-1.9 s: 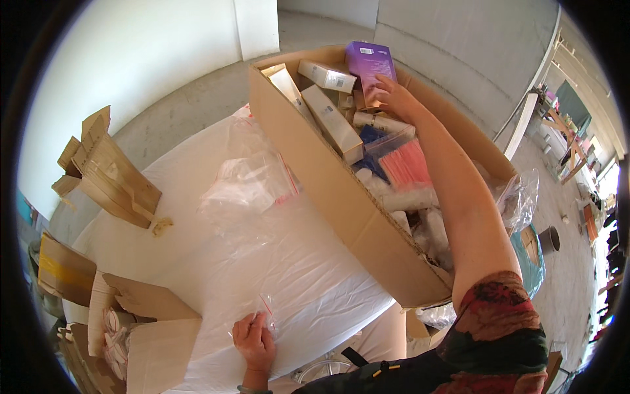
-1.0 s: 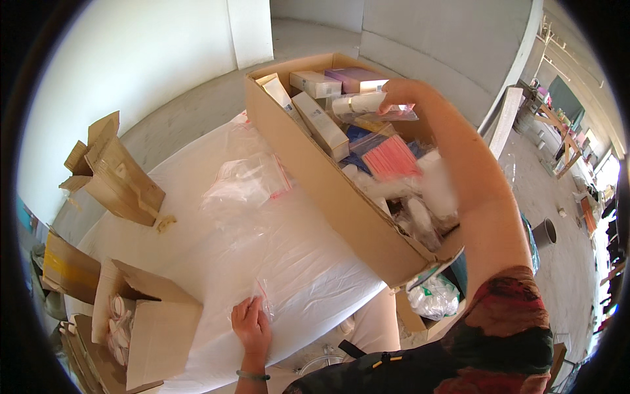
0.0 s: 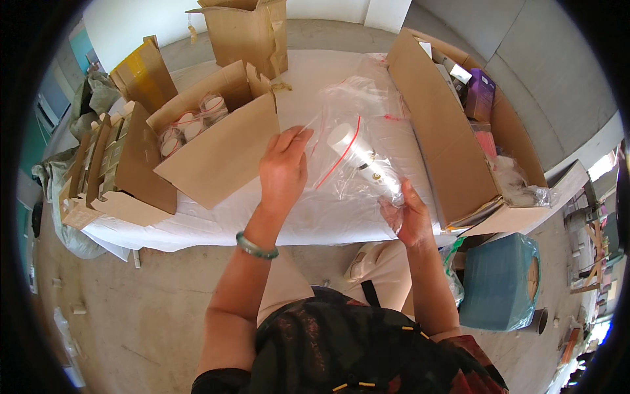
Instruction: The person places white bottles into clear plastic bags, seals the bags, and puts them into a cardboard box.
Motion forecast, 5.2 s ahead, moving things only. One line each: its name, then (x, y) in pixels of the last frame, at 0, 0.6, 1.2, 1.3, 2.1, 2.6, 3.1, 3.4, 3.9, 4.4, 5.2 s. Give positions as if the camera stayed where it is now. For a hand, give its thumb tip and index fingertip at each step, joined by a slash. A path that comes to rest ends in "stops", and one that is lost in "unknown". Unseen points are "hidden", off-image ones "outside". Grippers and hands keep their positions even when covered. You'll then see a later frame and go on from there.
white bottle with gold band: (368, 164) (363, 197) (283, 200) (275, 209) (340, 236) (381, 231) (394, 230) (408, 227) (417, 223) (393, 210) (378, 222)
clear zip bag with red seal: (317, 143) (322, 180) (322, 180) (322, 180) (322, 180) (325, 174) (341, 162) (341, 150) (339, 156) (326, 176) (361, 218)
clear zip bag with red seal: (362, 172) (361, 207) (383, 209) (396, 199) (380, 186) stops
left hand: (302, 149)/(313, 136) (343, 189)/(342, 170) (234, 169)/(258, 165) (225, 172)/(254, 169) (337, 208)/(343, 196) (306, 184)/(313, 176) (317, 170)/(322, 163) (318, 152)/(321, 146) (329, 173)/(327, 170) (341, 191)/(341, 188) (370, 209)/(369, 206)
right hand: (413, 182)/(394, 174) (405, 207)/(386, 201) (423, 203)/(412, 204) (436, 194)/(428, 191) (337, 247)/(343, 214) (383, 234)/(387, 210) (396, 234)/(404, 204) (407, 234)/(419, 205) (414, 231)/(426, 207) (394, 219)/(406, 196) (374, 235)/(401, 190)

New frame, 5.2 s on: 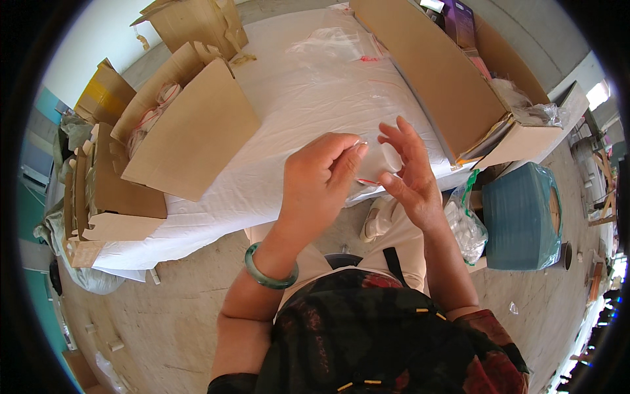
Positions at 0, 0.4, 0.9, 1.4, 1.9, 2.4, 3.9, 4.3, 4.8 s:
white bottle with gold band: (372, 162) (362, 173) (353, 175) (350, 178) (341, 181) (339, 171) (339, 180) (339, 177) (332, 185)
clear zip bag with red seal: (352, 163) (356, 157) (350, 153) (343, 151) (334, 152) (330, 145) (335, 173) (336, 173) (332, 182)
left hand: (362, 150)/(359, 148) (352, 162)/(338, 120) (313, 162)/(320, 152) (286, 156)/(307, 157) (275, 160)/(297, 159) (284, 168)/(300, 160) (296, 181)/(298, 164) (292, 176)/(293, 166) (299, 198)/(296, 172)
right hand: (375, 182)/(394, 123) (376, 170)/(383, 153) (403, 145)/(395, 149) (414, 142)/(405, 138) (404, 149)/(404, 141) (389, 163)/(397, 158) (376, 196)/(377, 166) (377, 190)/(380, 163) (369, 175)/(371, 159)

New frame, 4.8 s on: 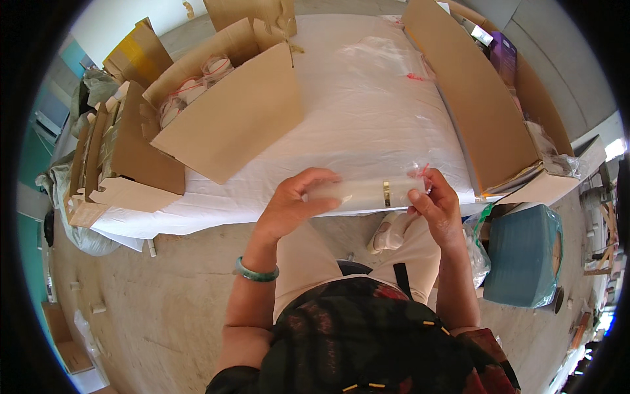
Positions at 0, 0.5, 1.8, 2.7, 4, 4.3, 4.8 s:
white bottle with gold band: (366, 195) (389, 168) (242, 52) (226, 63) hidden hidden hidden
clear zip bag with red seal: (368, 192) (388, 166) (241, 50) (225, 61) hidden hidden hidden
clear zip bag with red seal: (408, 138) (408, 138) (408, 138) (408, 138) (439, 147) (394, 172) (391, 165)
left hand: (335, 202)/(336, 175) (380, 192)/(384, 139) (237, 45)/(244, 27) (230, 24)/(237, 6) (368, 152)/(373, 151) (343, 129)/(363, 149) (340, 145)/(345, 142)
right hand: (407, 193)/(410, 177) (373, 183)/(389, 142) (371, 161)/(369, 151) (369, 162)/(366, 152) (434, 177)/(436, 174) (414, 194)/(416, 188) (408, 189)/(415, 174)

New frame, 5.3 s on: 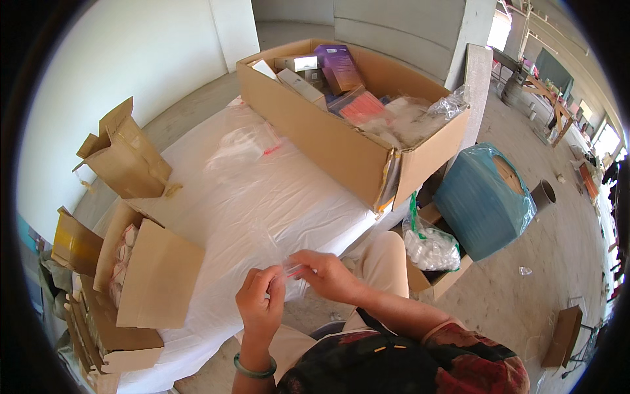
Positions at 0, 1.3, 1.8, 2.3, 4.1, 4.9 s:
white bottle with gold band: hidden (358, 115) (358, 115) (354, 126) (283, 225) (297, 258)
clear zip bag with red seal: (271, 261) (298, 241) (295, 240) (296, 243) (232, 242) (246, 265)
crumpled clear plastic bag: hidden (394, 136) (363, 48) (331, 104) hidden hidden
left hand: (273, 276)/(273, 269) (255, 251)/(260, 257) (255, 248)/(260, 254) (256, 250)/(258, 260) (238, 243)/(226, 229) (272, 256)/(268, 240)
right hand: (296, 273)/(289, 257) (383, 125)/(386, 122) (388, 45)/(386, 42) (373, 139)/(362, 120) (300, 240)/(295, 217) (306, 256)/(302, 233)

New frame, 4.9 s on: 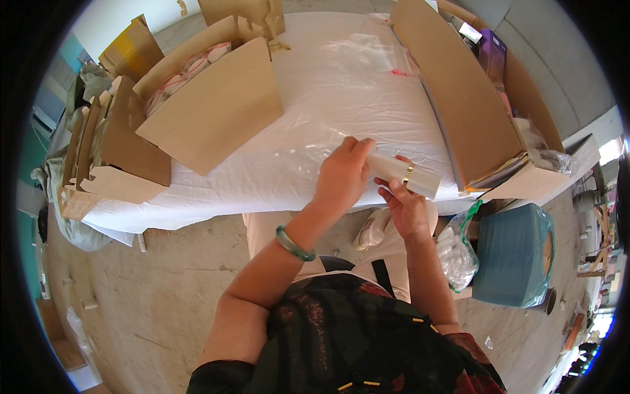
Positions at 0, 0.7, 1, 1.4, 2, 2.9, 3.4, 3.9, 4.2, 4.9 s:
white bottle with gold band: (402, 174) (381, 172) (370, 172) (330, 164) (319, 165) (321, 167) (333, 164) (351, 197) (349, 207) (336, 201)
clear zip bag with red seal: (315, 153) (309, 159) (310, 160) (315, 182) (316, 180) (329, 178) (344, 171) (367, 199) (365, 197) (362, 198)
left hand: (361, 158)/(369, 141) (333, 203)/(327, 185) (330, 200)/(330, 193) (342, 216)/(345, 210) (337, 219)/(340, 212) (314, 175)/(319, 147) (333, 181)/(332, 151) (347, 168)/(365, 165) (344, 172)/(355, 165) (341, 182)/(343, 163)
right hand: (394, 180)/(397, 159) (427, 178)/(406, 169) (412, 183)/(406, 172) (369, 188)/(371, 165) (364, 182)/(366, 157) (368, 161)/(368, 164) (344, 199)/(343, 187) (386, 163)/(375, 159) (389, 161)/(390, 152) (398, 167)/(400, 160)

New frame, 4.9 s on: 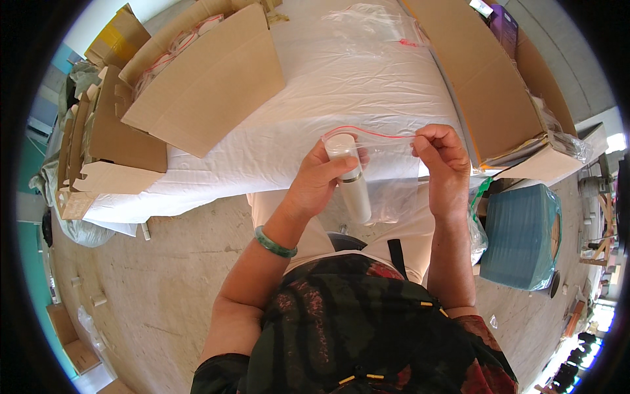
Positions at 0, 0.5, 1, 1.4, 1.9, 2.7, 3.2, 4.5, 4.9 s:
white bottle with gold band: (349, 180) (344, 181) (332, 152) (350, 157) (340, 156) (298, 147) (305, 152) (317, 165) (312, 165)
clear zip bag with red seal: (375, 175) (366, 176) (347, 126) (360, 136) (343, 133) (285, 125) (295, 125) (315, 144) (308, 147)
left hand: (352, 158)/(352, 137) (335, 144)/(343, 129) (280, 118)/(297, 110) (300, 139)/(307, 130) (287, 142)/(293, 134) (237, 158)/(243, 147) (242, 159)/(250, 146) (261, 160)/(266, 155) (255, 156)/(263, 153)
right hand: (415, 141)/(417, 134) (413, 148)/(409, 146) (382, 167)/(367, 154) (414, 146)/(390, 149) (407, 149)/(395, 145) (380, 147)/(375, 152) (381, 151)/(375, 153) (369, 136)/(355, 141) (360, 145)/(352, 142)

